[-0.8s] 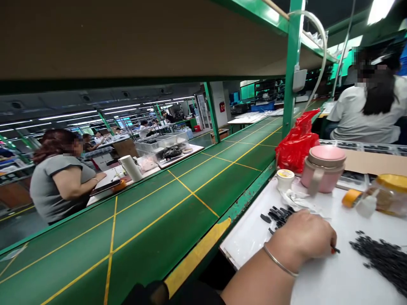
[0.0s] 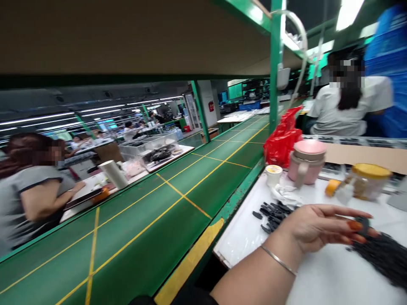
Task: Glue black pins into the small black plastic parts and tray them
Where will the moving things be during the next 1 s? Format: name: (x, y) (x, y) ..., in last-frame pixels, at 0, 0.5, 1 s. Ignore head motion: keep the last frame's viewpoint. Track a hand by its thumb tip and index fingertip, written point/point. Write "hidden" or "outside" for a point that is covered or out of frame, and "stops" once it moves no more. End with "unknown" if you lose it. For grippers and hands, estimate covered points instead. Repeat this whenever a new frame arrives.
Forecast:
small black plastic part: (362, 225) (388, 240) outside
left hand: (358, 230)/(366, 218) (405, 252)/(393, 237) outside

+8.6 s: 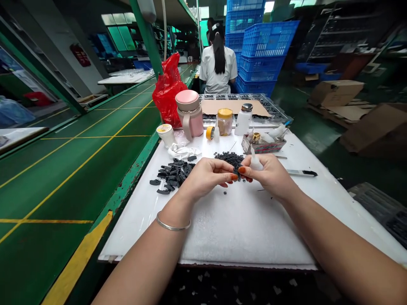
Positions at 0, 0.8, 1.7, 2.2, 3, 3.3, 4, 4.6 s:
white glue bottle: (256, 163) (253, 165) (255, 151) (270, 152) (269, 153) (268, 153) (269, 153) (278, 145)
left hand: (239, 177)/(238, 174) (234, 171)/(235, 168) (231, 167)/(228, 163) (229, 167)/(229, 161) stops
right hand: (237, 169)/(243, 174) (233, 171)/(238, 172) (252, 152)/(250, 145) (259, 153)/(260, 151) (259, 154)/(259, 153) (259, 154)/(259, 153) (258, 154)/(260, 153) (274, 142)/(270, 143)

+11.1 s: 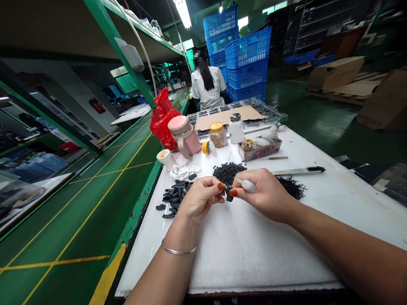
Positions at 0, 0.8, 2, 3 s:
white glue bottle: (247, 186) (249, 191) (253, 177) (246, 172)
small black plastic part: (229, 194) (228, 204) hidden (222, 177)
left hand: (227, 184)/(221, 193) (226, 194)/(221, 198) (232, 186)/(229, 176) (225, 180)/(216, 169)
right hand: (226, 191)/(242, 199) (226, 200)/(239, 206) (232, 181)/(240, 189) (226, 176)/(228, 180)

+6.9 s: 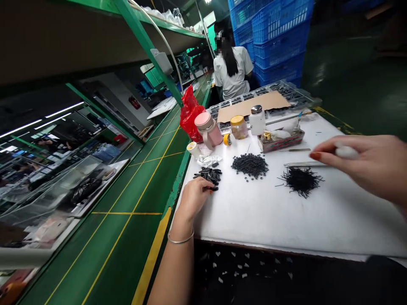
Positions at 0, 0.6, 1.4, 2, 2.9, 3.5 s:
white glue bottle: (345, 152) (309, 145) (278, 159) (263, 166) stops
small black plastic part: (214, 188) (210, 181) (235, 163) (238, 165) (243, 165) (243, 167)
left hand: (208, 191)/(215, 187) (214, 182)/(213, 180) (236, 165)/(237, 158) (241, 167)/(237, 165) (246, 170)/(244, 166) (246, 171)/(244, 166)
right hand: (316, 157)/(317, 158) (291, 148)/(293, 152) (266, 162)/(267, 166) (252, 166)/(247, 166) (246, 168)/(250, 169) (244, 169)/(250, 171)

